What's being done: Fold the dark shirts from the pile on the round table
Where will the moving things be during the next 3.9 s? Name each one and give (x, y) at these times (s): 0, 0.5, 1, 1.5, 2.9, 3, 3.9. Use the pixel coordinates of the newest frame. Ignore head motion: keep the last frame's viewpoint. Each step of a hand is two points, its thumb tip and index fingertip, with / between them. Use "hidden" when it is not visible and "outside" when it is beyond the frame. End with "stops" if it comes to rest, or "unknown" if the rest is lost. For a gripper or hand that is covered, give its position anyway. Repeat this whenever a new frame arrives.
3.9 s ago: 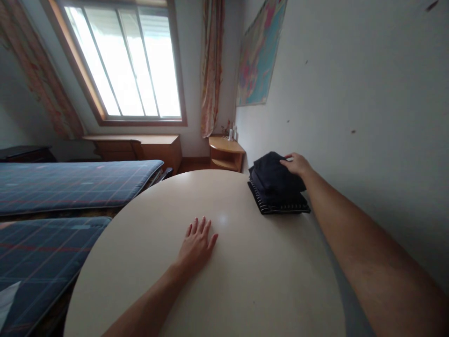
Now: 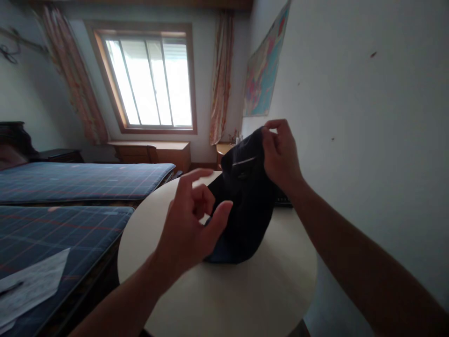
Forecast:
navy button shirt: (242, 201) (220, 233) (217, 183) (221, 137) (238, 194) (230, 208) (238, 228)
left hand: (224, 208)/(213, 186) (219, 168)/(213, 174) (187, 123)/(185, 135) (164, 87)/(163, 95) (206, 144)/(204, 142) (216, 147)/(214, 145) (230, 250)/(238, 224)
right hand: (262, 130)/(258, 131) (227, 198)/(223, 184) (275, 163)/(268, 162) (264, 107)/(263, 88) (263, 151)/(263, 153) (245, 178)/(245, 166) (257, 187)/(260, 181)

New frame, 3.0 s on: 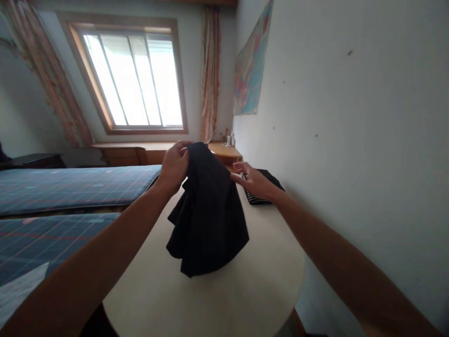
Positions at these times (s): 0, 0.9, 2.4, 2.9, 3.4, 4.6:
navy button shirt: (209, 213) (226, 229) (212, 265) stops
black shirt: (268, 180) (268, 183) (212, 155) (219, 136) (228, 200) (221, 215)
left hand: (197, 148)/(195, 146) (219, 252)/(227, 225) (199, 98)/(197, 101) unknown
right hand: (230, 178)/(231, 165) (246, 186)/(249, 180) (231, 155)/(227, 156) (301, 39)/(277, 49) unknown

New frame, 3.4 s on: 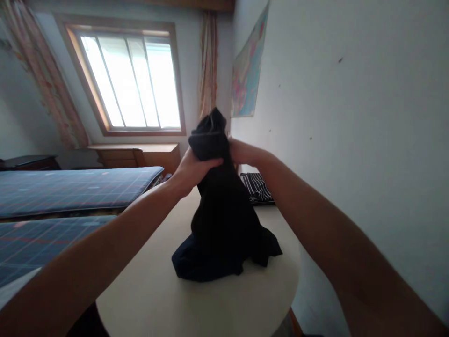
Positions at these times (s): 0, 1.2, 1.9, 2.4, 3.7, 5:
black shirt: (224, 201) (219, 215) (220, 228) (209, 267) stops
black shirt with white stripes: (257, 186) (257, 186) (258, 185) (259, 172) (226, 166) (221, 224)
gray shirt with white piping: hidden hidden hidden (271, 196) (271, 196) (256, 188)
left hand: (222, 160)/(213, 146) (218, 217)/(221, 198) (209, 225)/(222, 216) (216, 206)/(219, 190) (214, 143)/(204, 114) (229, 222)/(227, 213)

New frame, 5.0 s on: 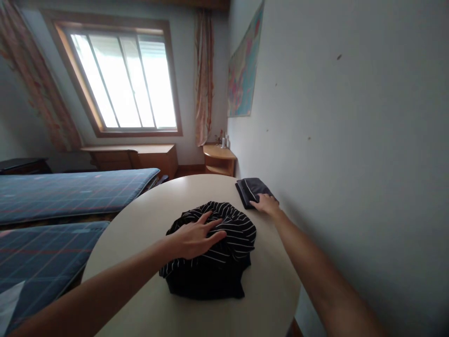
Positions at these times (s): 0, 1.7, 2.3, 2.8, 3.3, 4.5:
black shirt with white stripes: (216, 234) (209, 244) (209, 244) (209, 244) (209, 244) (249, 247)
gray shirt with white piping: (254, 191) (218, 164) (217, 169) (220, 128) (213, 185) (195, 238)
left hand: (224, 231)/(222, 219) (197, 143)/(196, 137) (182, 143)/(183, 135) unknown
right hand: (252, 200)/(258, 193) (228, 191)/(233, 185) (243, 174)/(243, 174) (206, 56)/(199, 52) (235, 118)/(236, 124) (248, 203)/(255, 196)

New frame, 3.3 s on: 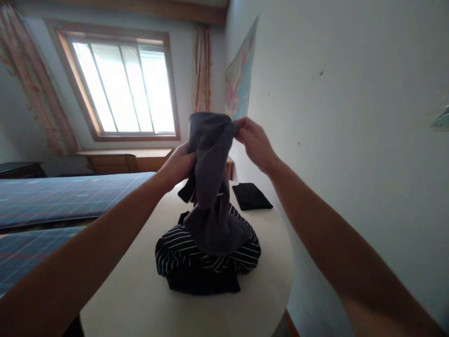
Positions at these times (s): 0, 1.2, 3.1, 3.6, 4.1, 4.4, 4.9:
black shirt with white stripes: (203, 257) (245, 243) hidden (189, 198) stops
gray shirt with white piping: (212, 183) (194, 237) (152, 210) stops
black top: (251, 197) (250, 194) (204, 237) (223, 190) (221, 236) (232, 234) (153, 134)
left hand: (207, 161)/(209, 159) (232, 259)/(235, 231) (187, 145)/(188, 146) (214, 176)/(205, 154) (218, 197)/(217, 192) (229, 209)/(218, 180) (158, 130)/(154, 134)
right hand: (230, 126)/(232, 130) (244, 204)/(251, 197) (223, 240)/(217, 239) (235, 149)/(231, 154) (223, 170)/(230, 181) (217, 164)/(220, 176) (210, 184)/(210, 176)

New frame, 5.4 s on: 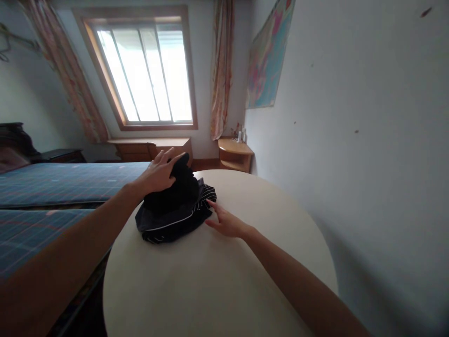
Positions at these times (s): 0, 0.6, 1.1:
black shirt with white stripes: (208, 194) (198, 185) (192, 181)
gray shirt with white piping: (170, 218) (171, 207) (164, 202)
black top: (174, 187) (174, 186) (168, 178)
left hand: (179, 183)/(183, 161) (184, 200)/(185, 177) (171, 177)/(168, 167)
right hand: (206, 223)/(207, 200) (195, 222)/(194, 206) (224, 219)/(221, 211)

